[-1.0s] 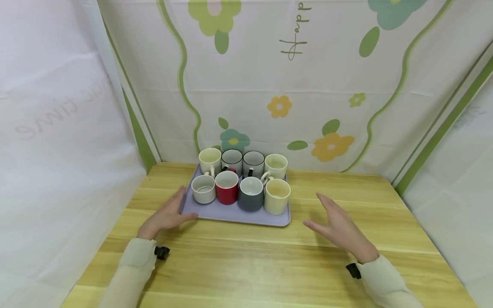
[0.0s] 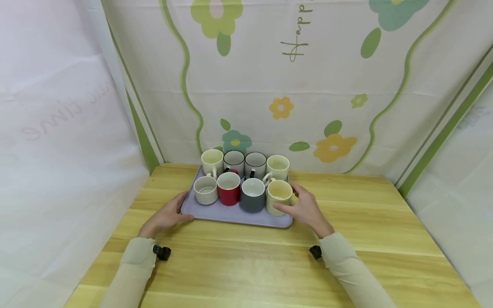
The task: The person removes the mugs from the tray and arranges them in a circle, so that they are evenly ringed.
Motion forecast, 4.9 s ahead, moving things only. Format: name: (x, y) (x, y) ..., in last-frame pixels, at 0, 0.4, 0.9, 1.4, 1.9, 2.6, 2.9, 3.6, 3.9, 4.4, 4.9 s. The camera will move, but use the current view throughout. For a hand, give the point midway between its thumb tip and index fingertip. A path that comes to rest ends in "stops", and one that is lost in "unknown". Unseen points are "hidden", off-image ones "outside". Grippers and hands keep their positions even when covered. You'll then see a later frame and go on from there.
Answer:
pale yellow mug: (279, 197) (279, 197) (279, 197) (279, 198) (286, 195) (316, 185) (324, 181) (331, 175) stops
right hand: (280, 196) (279, 194) (279, 193) (281, 194) (290, 191) (321, 181) (330, 176) (337, 169) stops

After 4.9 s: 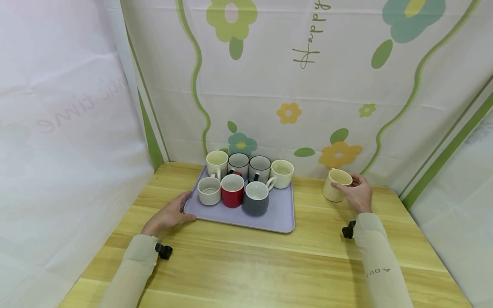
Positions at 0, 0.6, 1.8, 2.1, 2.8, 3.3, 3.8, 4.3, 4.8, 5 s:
right hand: (343, 180) (347, 178) (312, 178) (293, 186) (266, 195) (257, 195) (255, 195) (255, 197) (256, 201) (258, 201)

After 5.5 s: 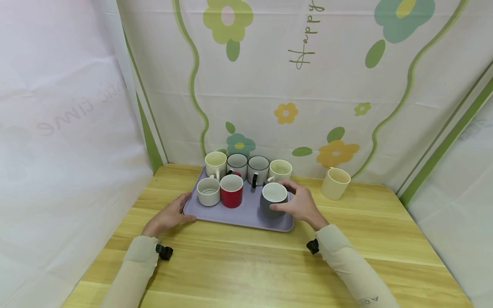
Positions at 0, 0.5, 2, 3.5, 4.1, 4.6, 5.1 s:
dark gray mug: (273, 199) (303, 196) (319, 194) stops
right hand: (274, 198) (305, 193) (327, 193) (275, 184) (241, 184) (231, 186) (230, 186)

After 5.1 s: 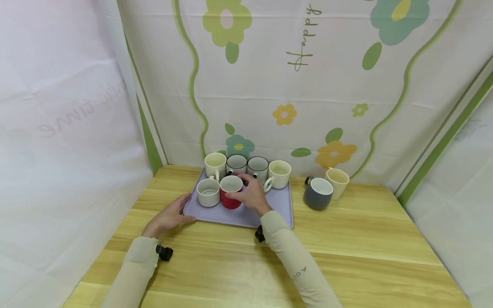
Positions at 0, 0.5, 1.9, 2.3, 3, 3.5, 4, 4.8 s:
red mug: (231, 192) (235, 196) (295, 212) (330, 215) (356, 216) (361, 203) (363, 193) (358, 188)
right hand: (230, 187) (234, 191) (298, 205) (335, 207) (365, 210) (370, 199) (373, 193) (366, 186)

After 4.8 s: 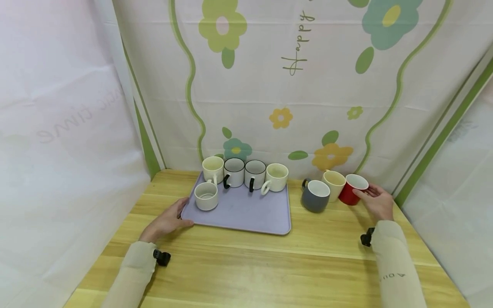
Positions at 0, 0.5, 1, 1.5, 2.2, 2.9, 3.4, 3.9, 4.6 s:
short white cup: (206, 196) (206, 196) (206, 196) (206, 196) (206, 196) (206, 196) (206, 199) (207, 206) (264, 229)
right hand: (363, 188) (368, 180) (339, 168) (278, 172) (218, 192) (204, 196) (204, 197) (205, 207) (265, 229)

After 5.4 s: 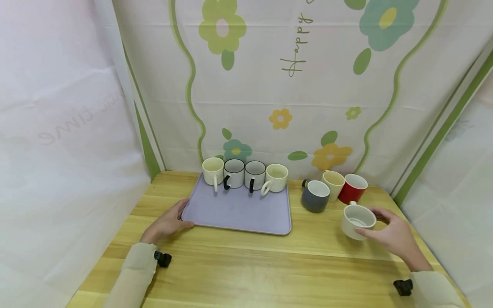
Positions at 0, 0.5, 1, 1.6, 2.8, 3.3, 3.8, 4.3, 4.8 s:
short white cup: (358, 222) (378, 210) (374, 209) (370, 206) stops
right hand: (363, 221) (383, 212) (379, 209) (375, 208) (339, 191) (286, 193) (265, 188) (264, 189) (272, 194)

